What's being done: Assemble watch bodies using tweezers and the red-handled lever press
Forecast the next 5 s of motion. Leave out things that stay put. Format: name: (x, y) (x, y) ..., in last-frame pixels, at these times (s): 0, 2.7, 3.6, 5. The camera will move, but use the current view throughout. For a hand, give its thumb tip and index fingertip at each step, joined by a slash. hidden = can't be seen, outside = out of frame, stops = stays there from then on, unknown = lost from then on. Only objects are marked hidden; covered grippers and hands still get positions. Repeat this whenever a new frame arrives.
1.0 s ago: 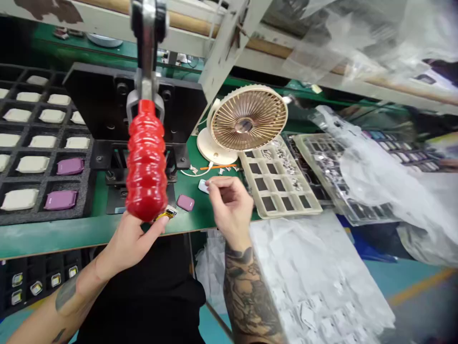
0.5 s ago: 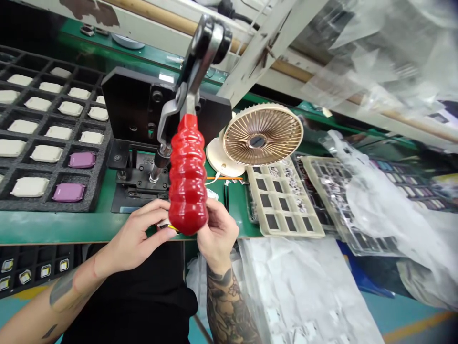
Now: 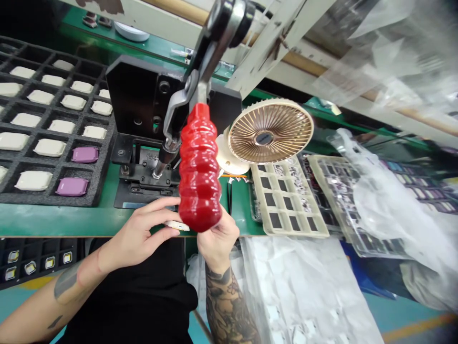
cream watch body: (177, 226) (160, 210) (165, 205) (135, 225)
cream watch back cover: hidden (304, 296) (172, 209) (135, 224)
left hand: (177, 228)/(189, 223) (166, 219)/(166, 197) (166, 215)/(171, 192) (140, 232)/(141, 212)
right hand: (195, 209)/(190, 206) (311, 301)/(300, 287) (174, 216)/(174, 206) unknown

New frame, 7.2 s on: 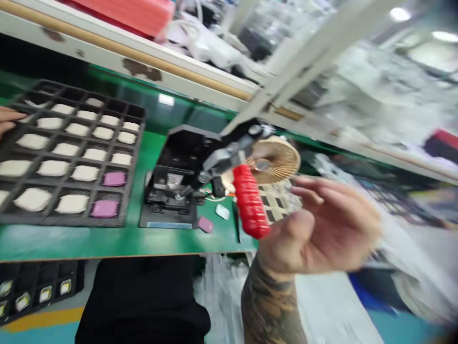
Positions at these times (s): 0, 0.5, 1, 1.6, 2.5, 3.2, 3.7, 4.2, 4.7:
black tweezers: (237, 222) (237, 222) (256, 230) (220, 246) (212, 234) (276, 201) (242, 227) stops
cream watch body: hidden hidden hidden (182, 227) (181, 225) (185, 234) (188, 239) stops

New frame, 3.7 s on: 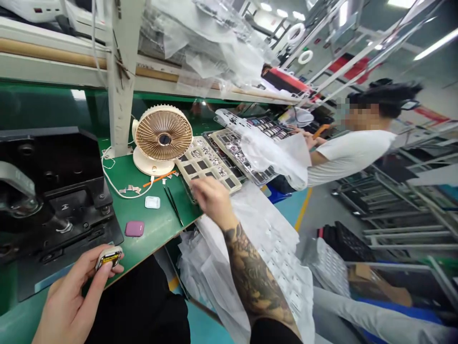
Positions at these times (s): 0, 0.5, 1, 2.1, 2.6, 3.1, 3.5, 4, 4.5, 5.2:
cream watch body: (109, 258) (112, 254) (110, 255) (105, 265) (100, 259) (96, 253) (80, 253) (68, 256) (71, 268) (75, 272)
cream watch back cover: hidden hidden hidden hidden hidden (260, 256) (87, 276) (81, 263) (70, 266) (74, 269)
left hand: (111, 261)/(113, 246) (109, 260)/(111, 243) (113, 257)/(115, 250) (110, 262)/(110, 270) unknown
right hand: (196, 185)/(188, 182) (211, 152)/(211, 153) (173, 203)/(169, 196) (108, 275)/(94, 254) (236, 256)/(239, 246) (260, 252)/(253, 245) (107, 271)/(81, 279) (92, 268)/(63, 271) (82, 264)/(74, 252) (84, 264)/(75, 263)

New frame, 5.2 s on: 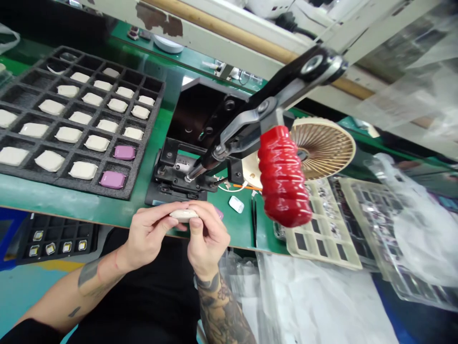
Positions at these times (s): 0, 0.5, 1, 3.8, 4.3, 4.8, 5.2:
red-handled press lever: (283, 177) (283, 177) hidden (270, 179) stops
black tweezers: (254, 220) (254, 220) (254, 220) (254, 220) (300, 266) (269, 237) (227, 233)
cream watch body: (184, 216) (167, 204) (165, 206) hidden hidden hidden hidden
cream watch body: hidden hidden hidden hidden hidden (173, 206) (187, 208)
cream watch back cover: (184, 214) (167, 203) (165, 205) hidden hidden hidden hidden
left hand: (177, 215)/(187, 203) (162, 200)/(168, 186) (169, 219)/(164, 199) unknown
right hand: (190, 215)/(183, 210) (201, 211)/(204, 187) (377, 187)/(309, 124) (259, 223)/(247, 213) (281, 245)/(292, 239) (249, 228)/(252, 223) (208, 221)/(210, 220)

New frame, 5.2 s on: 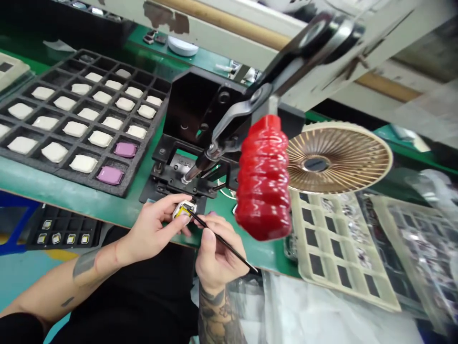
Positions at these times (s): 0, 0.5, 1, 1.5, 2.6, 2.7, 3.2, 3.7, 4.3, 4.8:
black tweezers: (223, 243) (222, 241) (219, 246) (241, 247) (358, 297) (335, 234) (272, 232) (257, 226) stops
cream watch body: (184, 211) (184, 212) (184, 211) (181, 207) (182, 213) (183, 214) (183, 218) (176, 222) (182, 219) (187, 229)
clear adhesive liner film: hidden hidden hidden hidden (281, 320) (266, 248) hidden hidden hidden hidden
left hand: (188, 218)/(191, 200) (189, 219)/(192, 201) (190, 221)/(191, 200) (190, 217)/(189, 195) (184, 218)/(185, 196) (185, 216)/(184, 197) (187, 220)/(186, 213) (178, 227)/(178, 218) (183, 227)/(179, 212) (193, 234)/(191, 233)
right hand: (204, 227)/(206, 226) (205, 226)/(207, 225) (202, 230)/(204, 228) (226, 239)/(231, 234) (330, 296)/(318, 292) (289, 224)/(287, 229) (280, 236)/(264, 221) (395, 260)/(374, 245) (392, 243)/(370, 230) (215, 232)/(211, 230)

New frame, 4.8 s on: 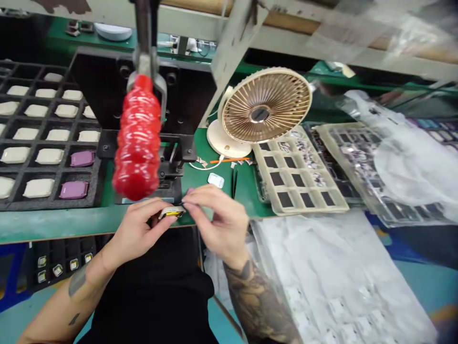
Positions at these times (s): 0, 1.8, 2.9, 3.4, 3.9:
cream watch body: (171, 212) (162, 200) (166, 202) (157, 197) (139, 210)
cream watch back cover: hidden (339, 276) (166, 201) (157, 196) (139, 209)
left hand: (177, 214)/(176, 215) (168, 209)/(162, 190) (161, 205)/(170, 190) (153, 200)/(159, 182) (143, 219)/(139, 201)
right hand: (190, 205)/(183, 204) (340, 280)/(341, 263) (175, 202)/(168, 197) (184, 194)/(200, 157) (165, 173)/(161, 117)

